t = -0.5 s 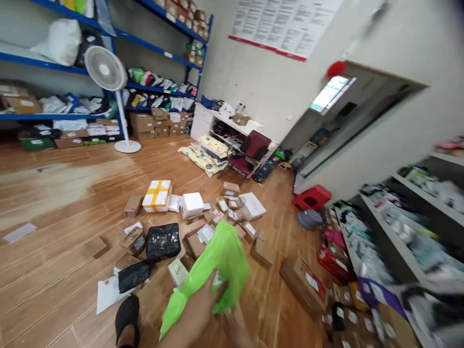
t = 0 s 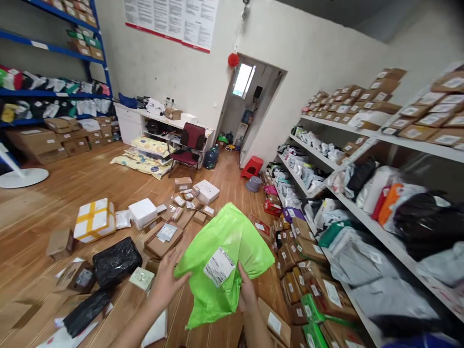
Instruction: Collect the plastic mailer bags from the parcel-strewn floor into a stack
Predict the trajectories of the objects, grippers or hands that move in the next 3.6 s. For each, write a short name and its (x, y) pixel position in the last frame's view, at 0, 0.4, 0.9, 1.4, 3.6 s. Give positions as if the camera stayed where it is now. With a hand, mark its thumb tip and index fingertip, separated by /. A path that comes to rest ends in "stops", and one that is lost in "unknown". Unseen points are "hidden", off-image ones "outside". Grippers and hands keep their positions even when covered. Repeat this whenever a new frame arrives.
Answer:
bright green plastic mailer bag: (223, 263) (206, 256) (169, 269) (139, 302) (199, 294)
left hand: (188, 270)/(183, 249) (195, 240)/(195, 244) (129, 284)/(150, 267) (120, 276)/(133, 281) (146, 322)/(158, 314)
right hand: (237, 262)/(226, 261) (217, 275)/(216, 265) (184, 278)/(192, 269) (164, 304)/(164, 308) (200, 306)/(200, 308)

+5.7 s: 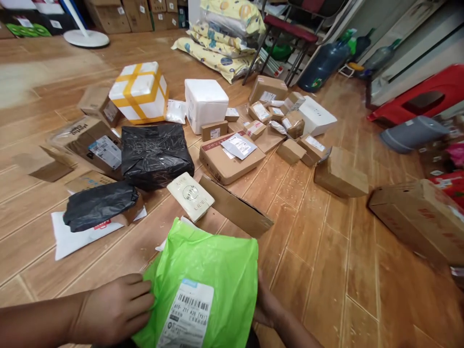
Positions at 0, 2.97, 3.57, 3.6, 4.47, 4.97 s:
bright green plastic mailer bag: (202, 288) (127, 277) stops
white padded bubble mailer: hidden (164, 303) (153, 282) (152, 282) (115, 328) (115, 328)
white plastic mailer with red logo: (81, 235) (81, 235) (81, 235) (81, 235) (112, 266) (111, 298)
left hand: (150, 315)/(140, 325) (126, 276)/(123, 266) (112, 252)/(104, 247) (104, 250)/(93, 243) (80, 291)/(116, 264) (95, 280)/(115, 270)
right hand: (260, 269)/(226, 283) (171, 280)/(180, 272) (169, 268)/(174, 265) (164, 267)/(171, 263) (145, 254)/(159, 242) (131, 333)/(143, 317)

